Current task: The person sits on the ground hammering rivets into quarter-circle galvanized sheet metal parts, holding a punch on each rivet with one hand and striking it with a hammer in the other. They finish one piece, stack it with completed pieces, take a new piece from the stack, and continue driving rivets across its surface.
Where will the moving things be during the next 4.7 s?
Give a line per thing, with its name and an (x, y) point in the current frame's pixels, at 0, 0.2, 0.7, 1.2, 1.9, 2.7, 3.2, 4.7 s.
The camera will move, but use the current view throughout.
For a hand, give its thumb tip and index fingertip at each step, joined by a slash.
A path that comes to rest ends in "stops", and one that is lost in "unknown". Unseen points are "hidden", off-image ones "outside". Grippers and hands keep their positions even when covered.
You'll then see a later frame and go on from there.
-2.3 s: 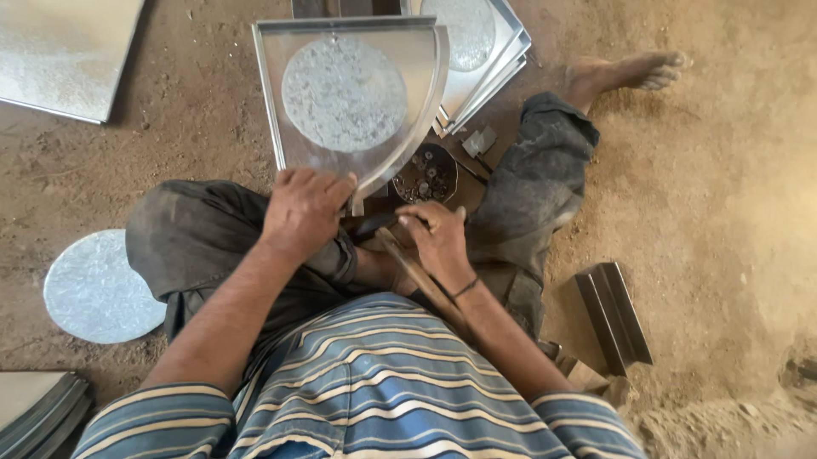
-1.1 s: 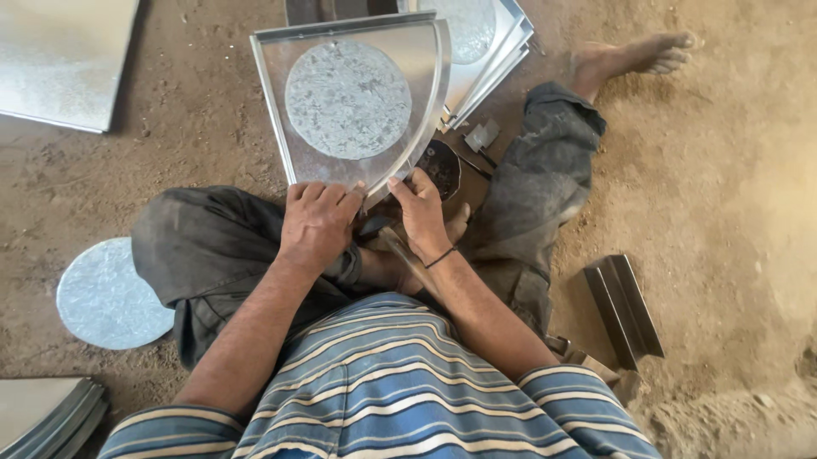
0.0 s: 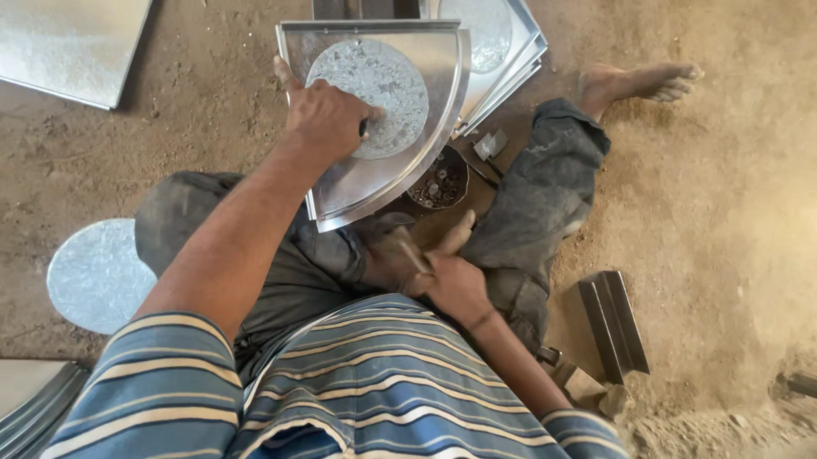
wooden-handled hammer: (415, 259) (453, 253) (422, 192) (428, 191) (456, 231) (495, 196) (441, 222) (468, 243)
dark steel punch: (363, 126) (359, 126) (360, 124) (359, 123) (369, 113) (377, 143) stops
left hand: (359, 134)/(375, 117) (362, 146)/(368, 120) (362, 147)/(371, 115) (359, 149)/(372, 115) (388, 124)/(386, 113) (382, 152)/(374, 137) (386, 151)/(381, 127) (366, 143)/(376, 143)
right hand: (423, 274)/(429, 269) (462, 279)/(455, 278) (425, 229)/(426, 239) (430, 222)/(426, 236) (448, 262)/(449, 269) (488, 228)/(484, 247) (445, 251)/(447, 267) (457, 284)/(461, 291)

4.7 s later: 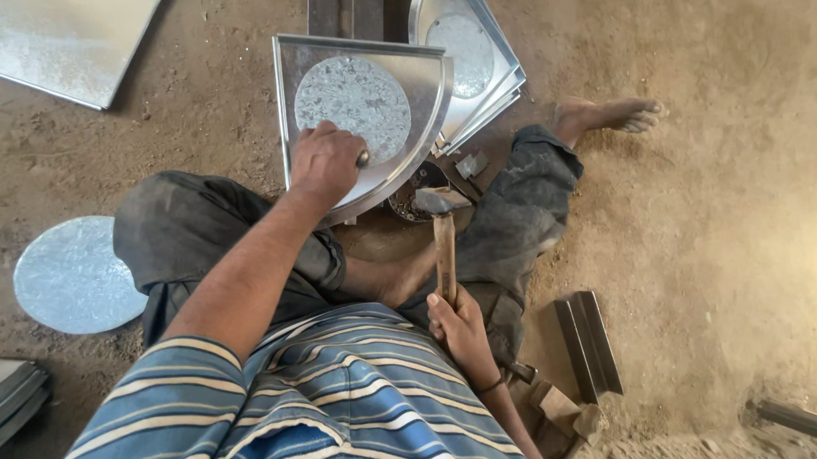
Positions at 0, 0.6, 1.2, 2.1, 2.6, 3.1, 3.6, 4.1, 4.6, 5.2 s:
wooden-handled hammer: (444, 252) (420, 251) (426, 252) (429, 248) (429, 197) (399, 217) (490, 265) (608, 337) (614, 317) (405, 217)
dark steel punch: (361, 158) (206, 93) (358, 168) (314, 136) (330, 125) (333, 125) (334, 126) (335, 127) stops
left hand: (350, 155)/(360, 156) (229, 93)/(221, 88) (349, 165)/(364, 163) (331, 148)/(316, 134) (325, 141)/(327, 121) (326, 139)/(329, 124) (327, 143)/(329, 120) (333, 147)/(331, 124) (332, 145)/(332, 127) (330, 134)/(336, 117)
right hand: (433, 293)/(437, 299) (414, 293)/(419, 300) (418, 292)/(423, 299) (421, 291)/(424, 295) (429, 236)/(422, 248) (397, 236)/(399, 253) (440, 235)/(440, 247) (479, 278)/(471, 265) (511, 290)/(488, 273) (403, 236)/(412, 255)

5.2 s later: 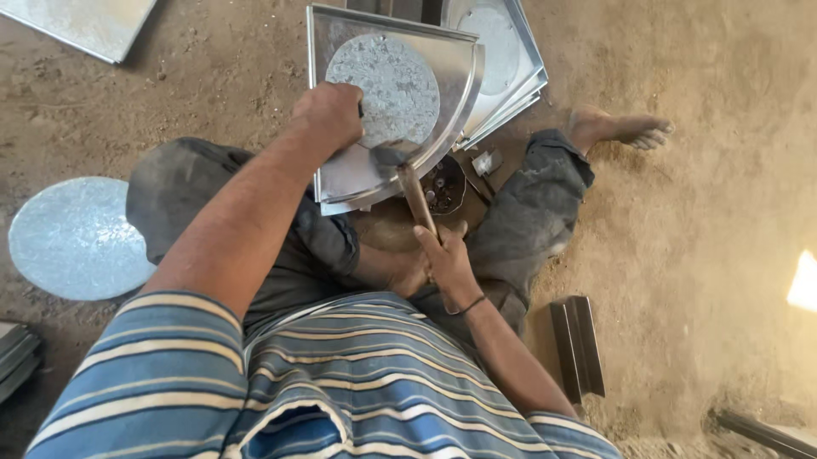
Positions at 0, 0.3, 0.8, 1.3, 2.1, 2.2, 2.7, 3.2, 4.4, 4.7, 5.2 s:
quarter-circle sheet metal part with round patch: (387, 101) (388, 102) (388, 102) (387, 101) (387, 101) (385, 102) (387, 104) (387, 55) (391, 77) stops
wooden-handled hammer: (417, 208) (550, 232) (487, 185) (425, 202) (431, 193) (451, 171) (491, 165) (637, 201) (728, 226) (551, 172) (772, 246)
dark steel punch: (360, 108) (360, 108) (363, 109) (360, 112) (360, 109) (359, 108) (360, 111) (358, 52) (387, 88) (398, 109) (407, 104)
left hand: (349, 117)/(355, 101) (352, 122)/(355, 107) (349, 118)/(357, 109) (357, 126)/(355, 106) (355, 122)/(355, 106) (356, 122)/(357, 107) (358, 129)/(357, 113) (362, 73)/(353, 45) (403, 107)/(399, 94) (398, 124)/(405, 108) (433, 108)/(401, 114)
right hand: (414, 227)/(420, 246) (481, 237)/(475, 244) (457, 212)/(454, 222) (429, 216)/(428, 242) (441, 216)/(444, 237) (460, 208)/(455, 226) (485, 209)/(471, 227) (614, 188)/(606, 195) (748, 235)/(694, 215) (500, 173)/(496, 177) outside/(764, 220)

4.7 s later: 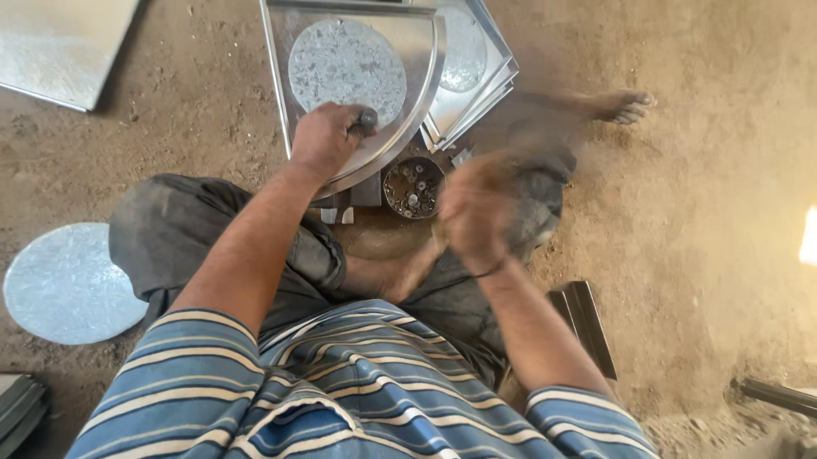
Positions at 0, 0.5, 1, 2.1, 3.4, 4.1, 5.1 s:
wooden-handled hammer: (504, 166) (701, 217) (442, 230) (404, 136) (516, 163) (421, 186) (441, 214)
dark steel punch: (364, 120) (372, 114) (326, 82) (343, 86) (360, 116) (333, 77) (342, 91)
left hand: (366, 135)/(371, 118) (397, 115)/(369, 124) (346, 89)/(346, 85) (341, 108)/(322, 77) (364, 128)/(364, 110) (345, 85)/(332, 70) (352, 112)/(335, 89)
right hand: (454, 173)/(453, 177) outside/(690, 192) (439, 247)/(430, 255) (408, 167)/(417, 174) (494, 213)/(471, 207) (427, 208)/(419, 219) (434, 230)/(438, 243)

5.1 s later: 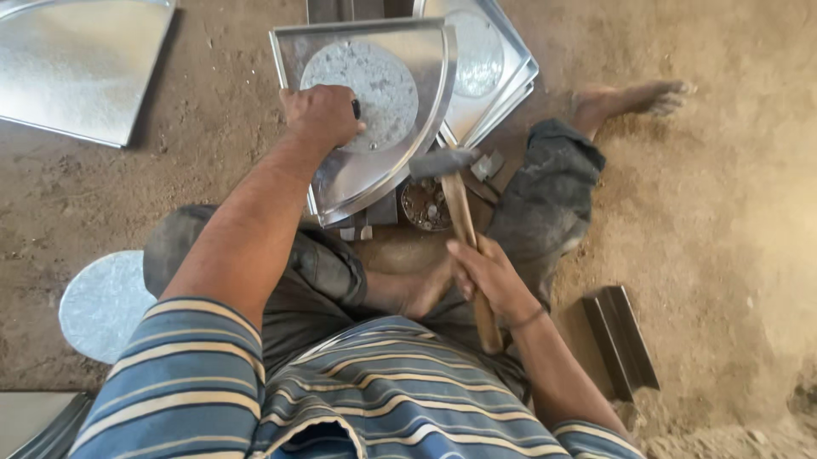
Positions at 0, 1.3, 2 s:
quarter-circle sheet metal part with round patch: (365, 111) (363, 114) (363, 145)
wooden-handled hammer: (461, 227) (416, 308) (416, 308)
dark steel punch: (356, 108) (362, 141) (349, 180)
left hand: (367, 129)/(350, 107) (373, 141)/(351, 139) (369, 185)/(349, 178)
right hand: (454, 246)/(458, 258) (414, 206)/(411, 201) (444, 213)/(444, 208)

